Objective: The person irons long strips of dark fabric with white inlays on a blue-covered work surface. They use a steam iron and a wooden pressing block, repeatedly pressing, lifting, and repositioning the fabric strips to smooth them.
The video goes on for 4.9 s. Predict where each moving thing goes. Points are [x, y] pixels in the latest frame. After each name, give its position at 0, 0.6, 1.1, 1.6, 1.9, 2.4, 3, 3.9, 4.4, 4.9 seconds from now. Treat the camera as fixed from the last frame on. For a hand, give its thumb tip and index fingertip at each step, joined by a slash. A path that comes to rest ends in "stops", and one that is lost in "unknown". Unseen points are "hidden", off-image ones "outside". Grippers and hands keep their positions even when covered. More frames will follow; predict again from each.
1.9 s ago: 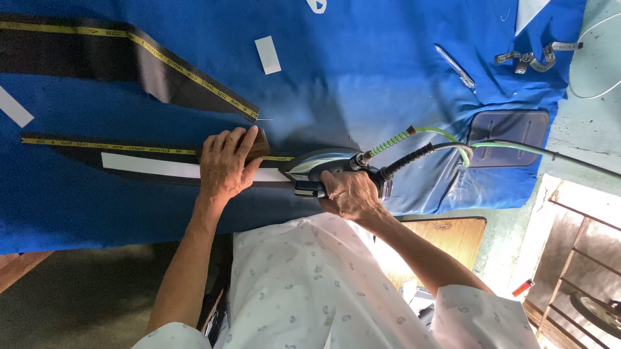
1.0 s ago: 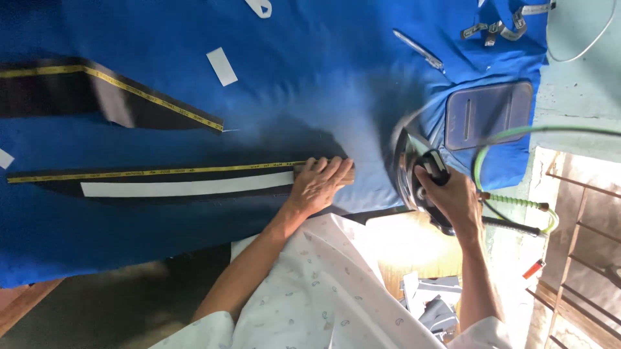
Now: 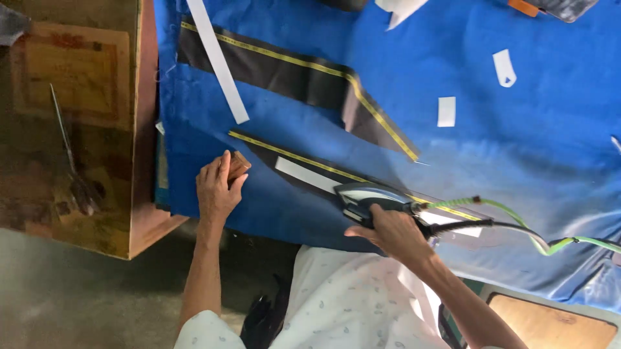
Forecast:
steam iron: [376, 202] [289, 160] [272, 153] [267, 151] [267, 152] [265, 153] [281, 171] [271, 160] stops
wooden pressing block: [234, 167] [221, 147] [204, 135] stops
left hand: [246, 174]/[228, 152] [233, 155]/[209, 137] [214, 139]/[191, 123] [213, 139]/[189, 123] [211, 138]/[186, 121] [210, 137]/[185, 121] [210, 138]/[184, 120] [212, 141]/[187, 125] [217, 140]/[189, 123] [211, 138]/[186, 122]
right hand: [348, 233]/[376, 225] [243, 177]/[272, 182] [231, 167]/[260, 171] [227, 164]/[259, 171] [225, 164]/[257, 172] [228, 164]/[258, 173] [242, 188]/[272, 193] [230, 175]/[262, 181] [235, 175]/[265, 182] [241, 178]/[272, 182]

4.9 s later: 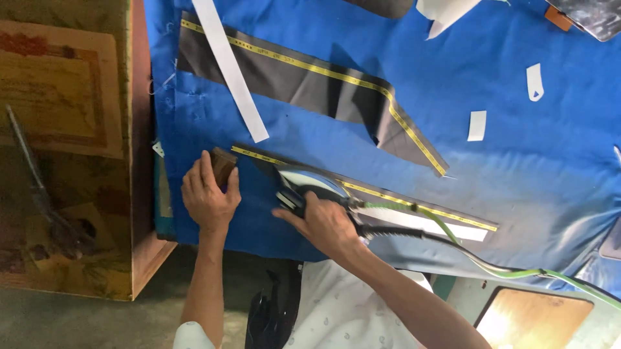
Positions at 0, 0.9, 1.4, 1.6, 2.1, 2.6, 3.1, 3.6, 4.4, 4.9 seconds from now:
steam iron: [312, 192] [378, 222] [391, 225] [377, 217] [383, 216] [394, 218] [394, 218] [382, 218] [382, 216] [387, 217]
wooden pressing block: [222, 166] [285, 184] [293, 176] [295, 169] stops
left hand: [236, 167]/[205, 151] [311, 206]/[325, 184] [320, 192]/[333, 170] [330, 190]/[331, 159] [339, 192]/[337, 158] [340, 187]/[336, 159] [337, 187]/[336, 157] [336, 190]/[336, 157] [332, 187]/[332, 158] [337, 189]/[334, 156]
right hand: [279, 215]/[308, 214] [343, 253]/[370, 241] [357, 263]/[381, 243] [340, 248]/[368, 238] [343, 244]/[366, 234] stops

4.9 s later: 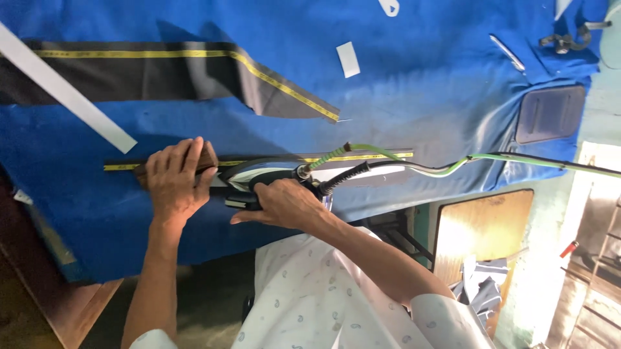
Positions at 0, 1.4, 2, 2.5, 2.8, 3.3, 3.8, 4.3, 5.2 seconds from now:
steam iron: [264, 179] [339, 175] [342, 175] [484, 179] [542, 178] [542, 143] [535, 145] stops
wooden pressing block: [179, 166] [229, 176] [248, 178] [346, 178] [358, 165] [430, 39] stops
dark fabric strip with white inlay: [262, 165] [262, 165] [262, 165] [262, 165] [262, 165] [262, 165] [262, 165] [294, 154] [344, 89]
dark fabric strip with yellow edge: [170, 74] [170, 74] [170, 74] [170, 74] [170, 74] [181, 75] [27, 12] stops
long white interfacing strip: [50, 80] [50, 80] [50, 80] [50, 80] [50, 80] [50, 80] [50, 80] [50, 80] outside
left hand: [216, 170]/[200, 138] [270, 182]/[263, 155] [289, 187]/[286, 162] [386, 183]/[393, 163] [402, 175]/[409, 156] [262, 79]/[241, 84] [186, 129]/[193, 117] [212, 140]/[202, 142] [110, 127]/[82, 133]
right hand: [236, 222]/[268, 205] [325, 216]/[346, 197] [328, 214]/[348, 197] [494, 168]/[490, 180] [564, 149]/[543, 175] [577, 111]/[551, 137] [425, 148]/[425, 136] [423, 132]/[428, 130] [385, 151]/[376, 141]

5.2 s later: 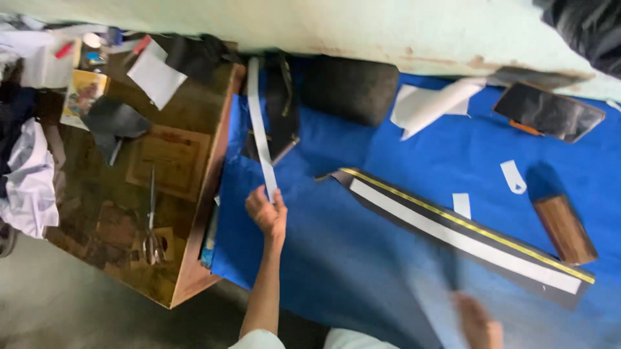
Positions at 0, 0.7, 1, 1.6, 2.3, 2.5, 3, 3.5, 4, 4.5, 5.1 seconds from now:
dark fabric strip with yellow edge: [278, 111] [317, 173] [339, 199] [341, 219] [377, 272] [466, 246] outside [440, 317] [473, 333] [406, 309] [447, 336]
left hand: [276, 191]/[262, 188] [318, 207]/[324, 197] [339, 293]/[352, 280] [330, 237]/[338, 233] [329, 310]/[324, 318] [314, 297]/[317, 307] [399, 347]/[404, 343] [317, 272]/[318, 274] [369, 269]/[357, 268] [288, 244]/[280, 246] [315, 263]/[304, 265]
right hand: [475, 315]/[469, 299] [364, 269]/[354, 265] [345, 246]/[352, 244] [335, 250]/[350, 245] [418, 244]/[399, 231] [514, 268]/[509, 256] outside/[468, 308] outside outside outside outside

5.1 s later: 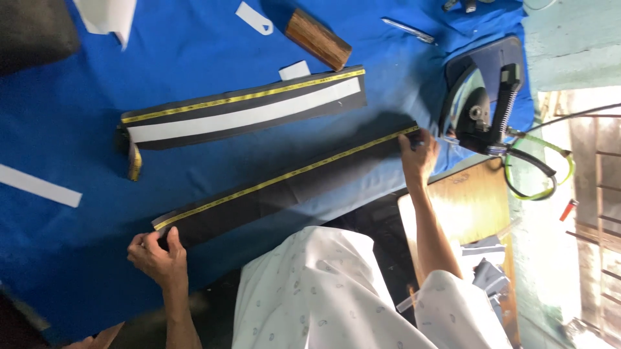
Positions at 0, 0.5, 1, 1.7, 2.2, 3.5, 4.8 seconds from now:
long white interfacing strip: [34, 185] outside [64, 188] [310, 186] [290, 197] [298, 192] [288, 197]
left hand: [169, 229]/[161, 240] [65, 189]/[55, 203] [171, 219]/[151, 212] [216, 222]/[224, 236] [215, 225]/[215, 234] [198, 233]/[185, 223] [289, 218]/[291, 201]
right hand: [404, 138]/[420, 137] [338, 189]/[337, 184] [268, 207]/[255, 211] [353, 165]/[348, 167] [363, 169]/[358, 171] [339, 199]/[341, 183] [340, 202]/[342, 185]

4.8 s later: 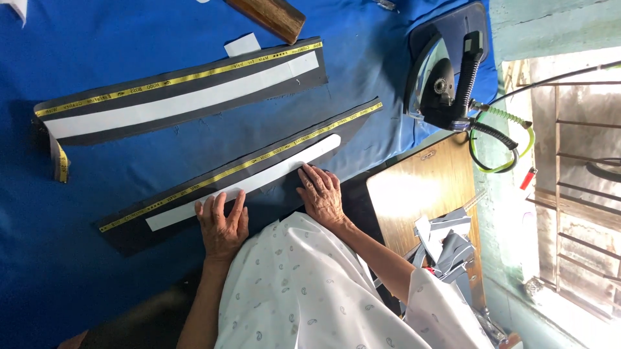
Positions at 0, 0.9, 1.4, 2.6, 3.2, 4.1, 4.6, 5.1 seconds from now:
steam iron: [441, 85] [441, 85] [432, 93] [272, 181] [278, 177] stops
left hand: [243, 209]/[243, 192] [239, 207]/[238, 192] [238, 209]/[237, 193] [110, 232]/[56, 245] [113, 231]/[64, 240] [114, 229]/[65, 238] stops
right hand: [297, 189]/[298, 171] [441, 89]/[491, 81] [435, 66]/[439, 91] [281, 214]/[289, 200] [287, 208]/[292, 198] stops

